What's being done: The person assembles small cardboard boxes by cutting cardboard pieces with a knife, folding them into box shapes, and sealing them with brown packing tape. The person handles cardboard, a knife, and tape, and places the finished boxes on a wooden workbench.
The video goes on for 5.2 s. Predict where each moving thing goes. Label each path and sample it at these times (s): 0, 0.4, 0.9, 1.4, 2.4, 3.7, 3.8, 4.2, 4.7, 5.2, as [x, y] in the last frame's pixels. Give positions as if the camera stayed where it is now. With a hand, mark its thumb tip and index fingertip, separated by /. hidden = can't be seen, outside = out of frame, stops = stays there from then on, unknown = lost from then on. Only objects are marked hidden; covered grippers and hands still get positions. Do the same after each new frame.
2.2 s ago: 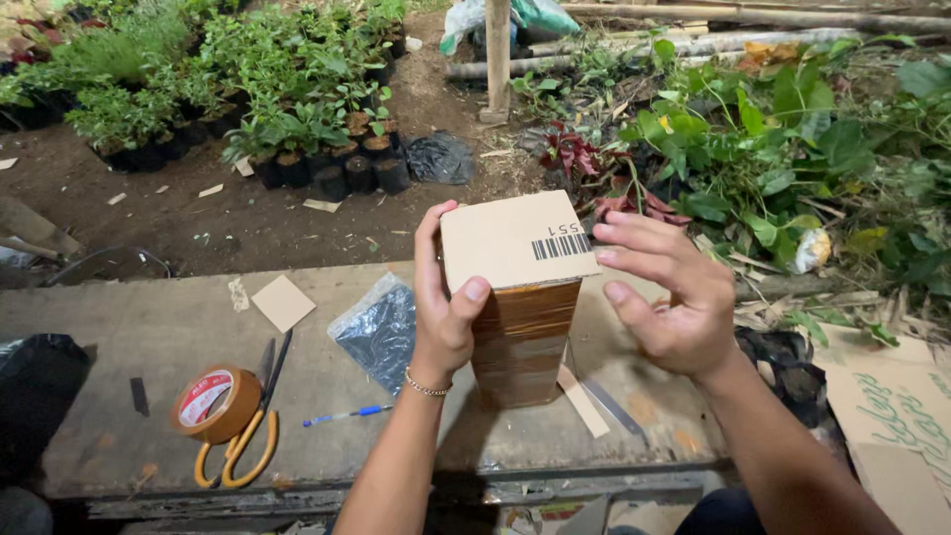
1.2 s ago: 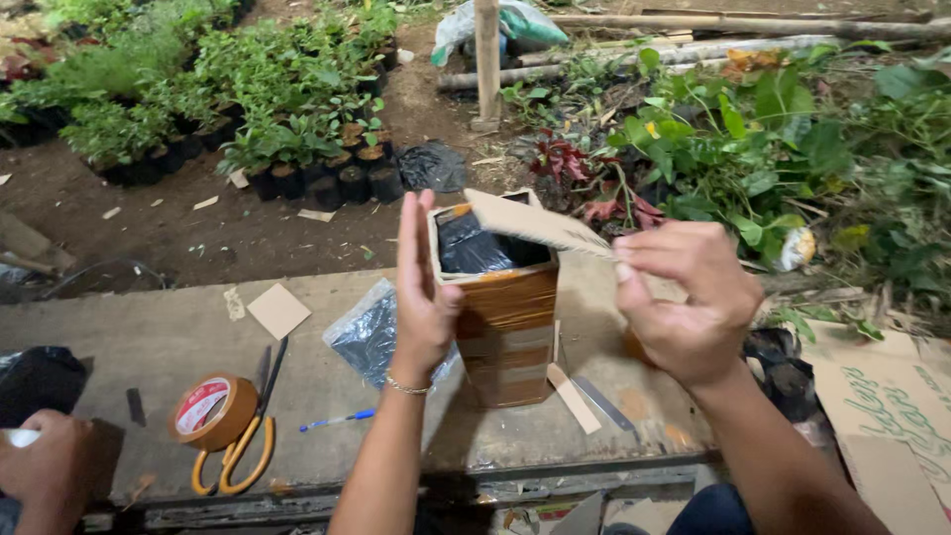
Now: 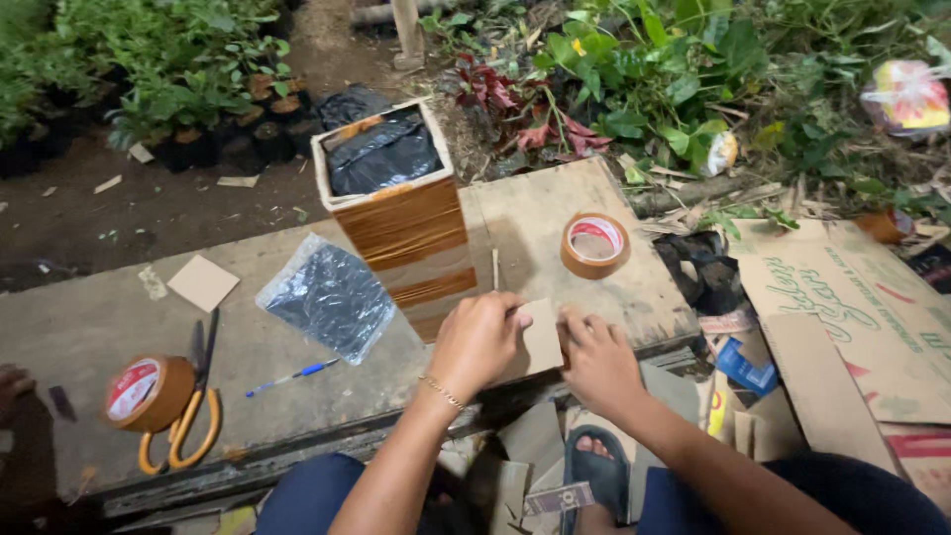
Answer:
square cardboard piece with barcode: [532, 339] [550, 328] [571, 322] [568, 329] [566, 334] [570, 330] stops
thin knife blade: hidden [600, 334] [632, 339] [596, 301] [587, 300] [590, 309] [590, 305] [587, 276] [587, 302] [587, 324]
left hand: [526, 312]/[522, 305] [539, 313]/[534, 319] [569, 301]/[565, 305] [565, 303]/[564, 303] [560, 304]/[565, 307] [571, 306]/[571, 304] [571, 308]/[571, 307] [572, 306]/[570, 305] [571, 301]/[569, 299] [572, 300]/[573, 293]
right hand: [566, 362]/[562, 324] [615, 357]/[617, 331] [631, 360]/[633, 375] [592, 323]/[603, 332] [583, 327]/[594, 329] [589, 336]/[602, 343] [591, 332]/[604, 341] [584, 310]/[599, 318] [583, 329]/[597, 335] [585, 354]/[598, 360]

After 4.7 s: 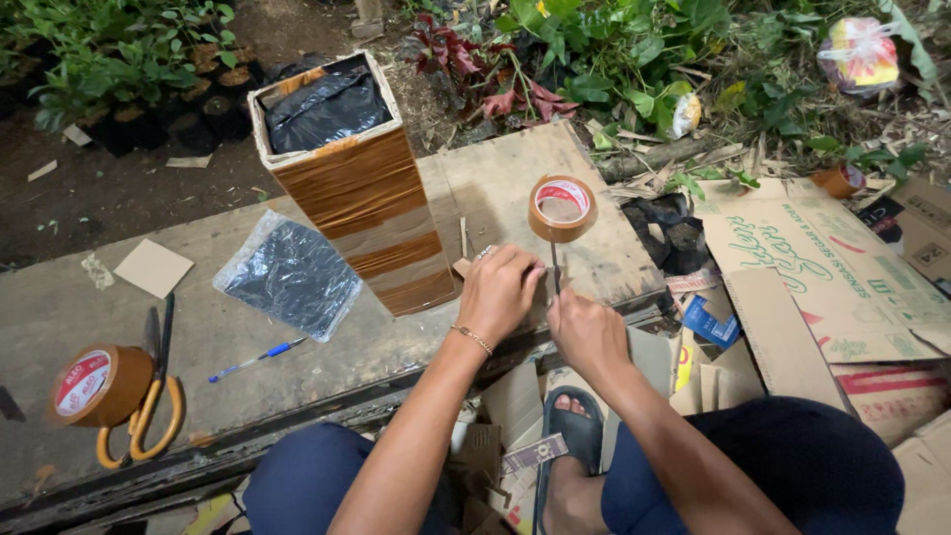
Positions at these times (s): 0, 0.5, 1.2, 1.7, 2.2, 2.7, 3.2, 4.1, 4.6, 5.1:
thin knife blade: [556, 273] [557, 297] [554, 261] [553, 286] [558, 305] [559, 308] [561, 293] [553, 291] [556, 311] [561, 318]
right hand: [553, 301]/[567, 306] [556, 326]/[569, 331] [553, 289]/[567, 296] [555, 310]/[568, 317] [561, 334]/[575, 342] [560, 334]/[575, 341] [562, 308]/[577, 321] [550, 309]/[562, 322] [557, 337]/[570, 352] [564, 349]/[579, 361]

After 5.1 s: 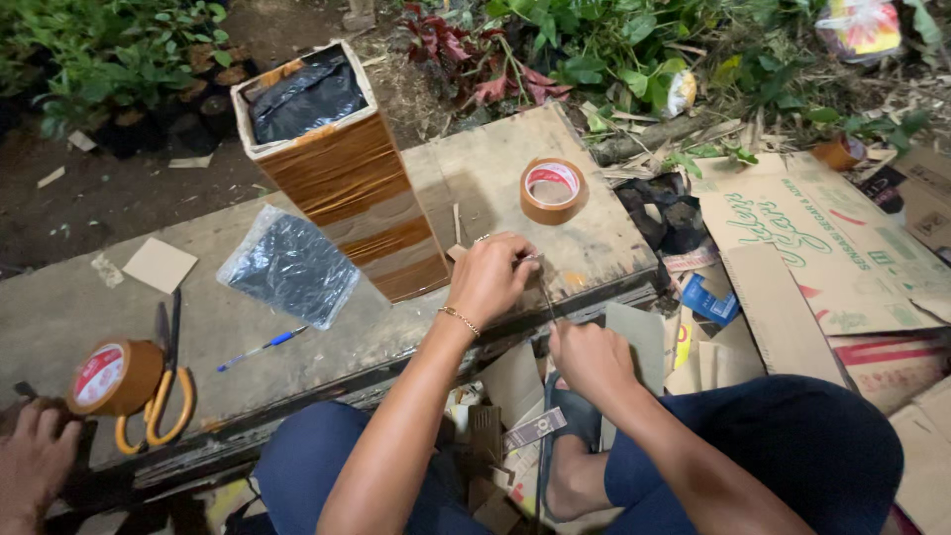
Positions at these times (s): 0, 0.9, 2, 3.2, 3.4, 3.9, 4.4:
square cardboard piece with barcode: [530, 294] [531, 303] [525, 306] [504, 291] [497, 313] [471, 141] [436, 85]
tall cardboard box wrapped in brown tape: [343, 186] [343, 186] [343, 186] [343, 186] [343, 186] [343, 186] [373, 206]
thin knife blade: [548, 303] [546, 314] [547, 279] [558, 269] [553, 268] [535, 266] hidden
left hand: [535, 264]/[531, 256] [534, 272]/[531, 262] [537, 276]/[533, 273] [503, 248]/[503, 252] [492, 240]/[493, 247] [281, 184]/[148, 135] [362, 221]/[265, 133]
right hand: [553, 333]/[568, 344] [545, 338]/[560, 348] [542, 293]/[553, 300] [567, 279]/[590, 270] [514, 293]/[524, 260] [500, 109]/[497, 119] [464, 128]/[464, 92]

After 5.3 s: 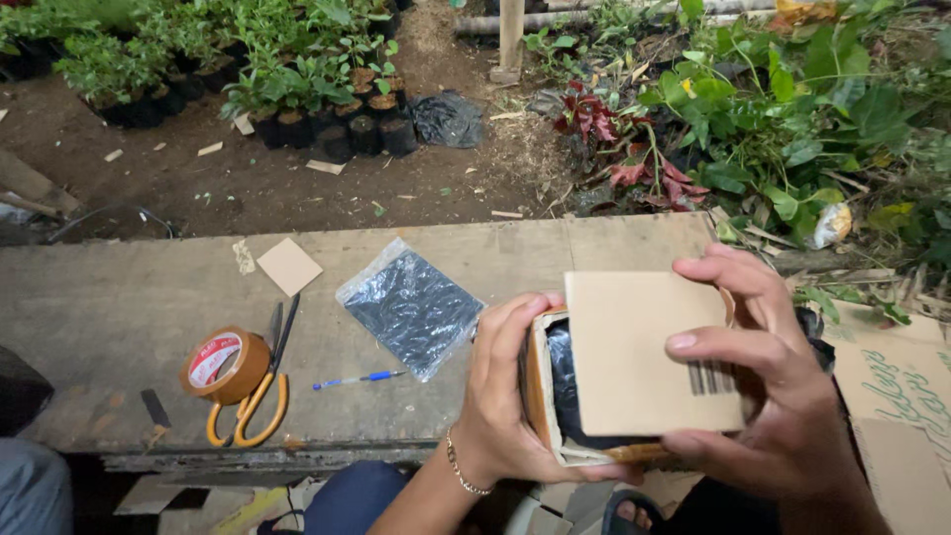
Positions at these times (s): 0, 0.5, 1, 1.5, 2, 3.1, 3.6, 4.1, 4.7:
square cardboard piece with barcode: [654, 352] [630, 383] [621, 366] [580, 288] [580, 264] [553, 232] [553, 231] [555, 230] [559, 224]
tall cardboard box wrapped in brown tape: [572, 383] [598, 385] [604, 371] [572, 320] [572, 303] [550, 295] stops
left hand: [632, 476]/[539, 302] [617, 509]/[534, 303] [603, 481]/[563, 328] [555, 359]/[521, 260] [552, 318]/[508, 216] [529, 294]/[489, 191] [526, 294]/[489, 189] [525, 296]/[489, 183] [510, 308]/[477, 182]
right hand: [660, 438]/[673, 342] [648, 478]/[640, 389] [640, 474]/[623, 360] [632, 376]/[606, 262] [607, 341]/[607, 263] [614, 300]/[593, 209] [601, 314]/[609, 176] [618, 324]/[624, 171] [736, 287]/[652, 172]

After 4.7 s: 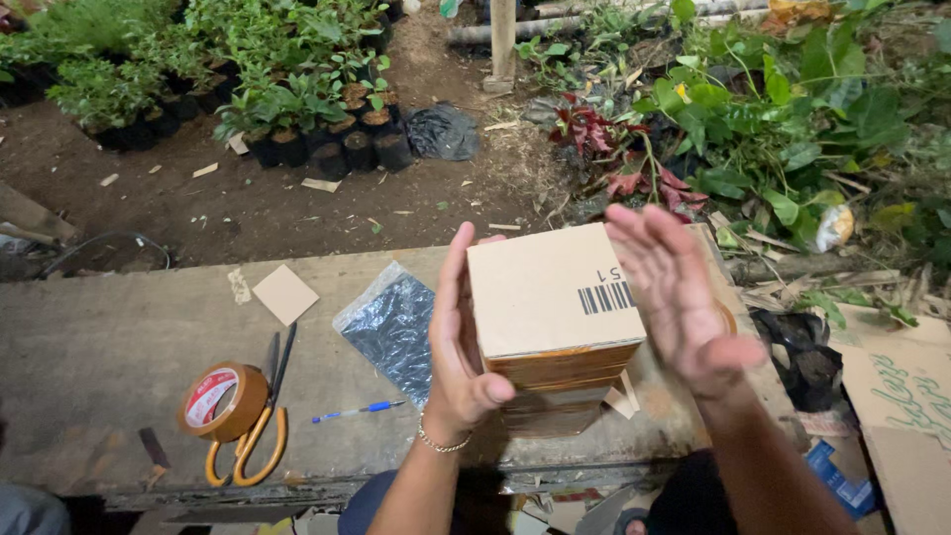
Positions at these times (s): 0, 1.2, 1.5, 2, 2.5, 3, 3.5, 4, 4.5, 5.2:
square cardboard piece with barcode: [554, 290] [549, 314] stops
tall cardboard box wrapped in brown tape: [554, 351] [552, 407] stops
roll of brown packing tape: [716, 321] outside outside outside outside outside outside outside outside outside
left hand: [507, 390]/[465, 229] outside/[543, 487] outside/[637, 507] outside/[639, 488] outside outside outside outside outside outside
right hand: [749, 346]/[650, 213] outside/[797, 496] outside outside outside outside outside outside outside outside

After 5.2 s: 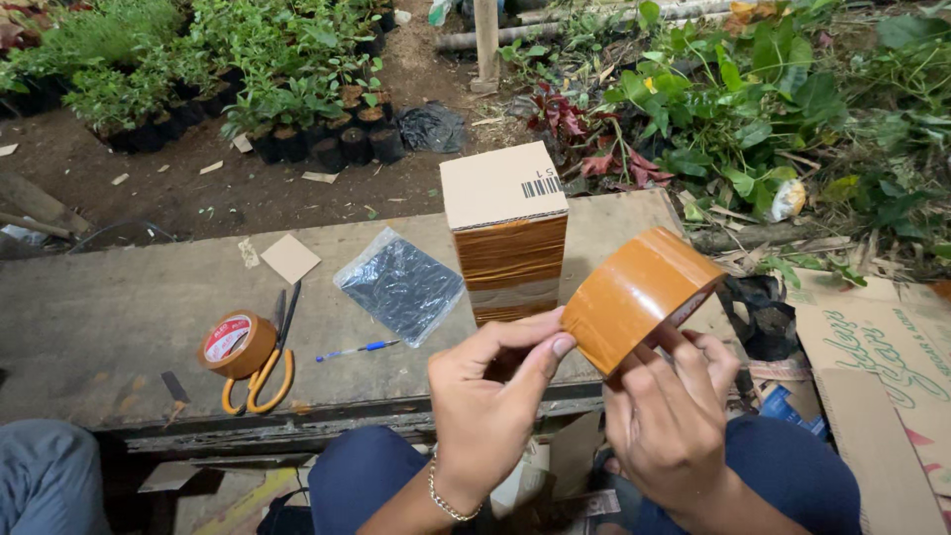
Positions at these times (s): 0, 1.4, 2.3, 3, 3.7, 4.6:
square cardboard piece with barcode: [502, 186] [502, 186] [502, 186] [500, 191] [507, 198] [483, 159]
tall cardboard box wrapped in brown tape: [508, 250] [508, 250] [508, 250] [498, 240] [508, 248] [481, 198]
roll of brown packing tape: [642, 300] [604, 327] [527, 393] [402, 402] [459, 371] [671, 307]
left hand: [561, 342]/[560, 323] [551, 340]/[554, 335] [524, 361]/[514, 329] [377, 366]/[323, 315] [421, 325]/[366, 272] [447, 212]/[395, 194]
right hand: [613, 369]/[618, 353] [613, 396]/[622, 350] [567, 444]/[572, 395] [458, 280]/[573, 245] [532, 295]/[551, 182] [656, 336]/[663, 242]

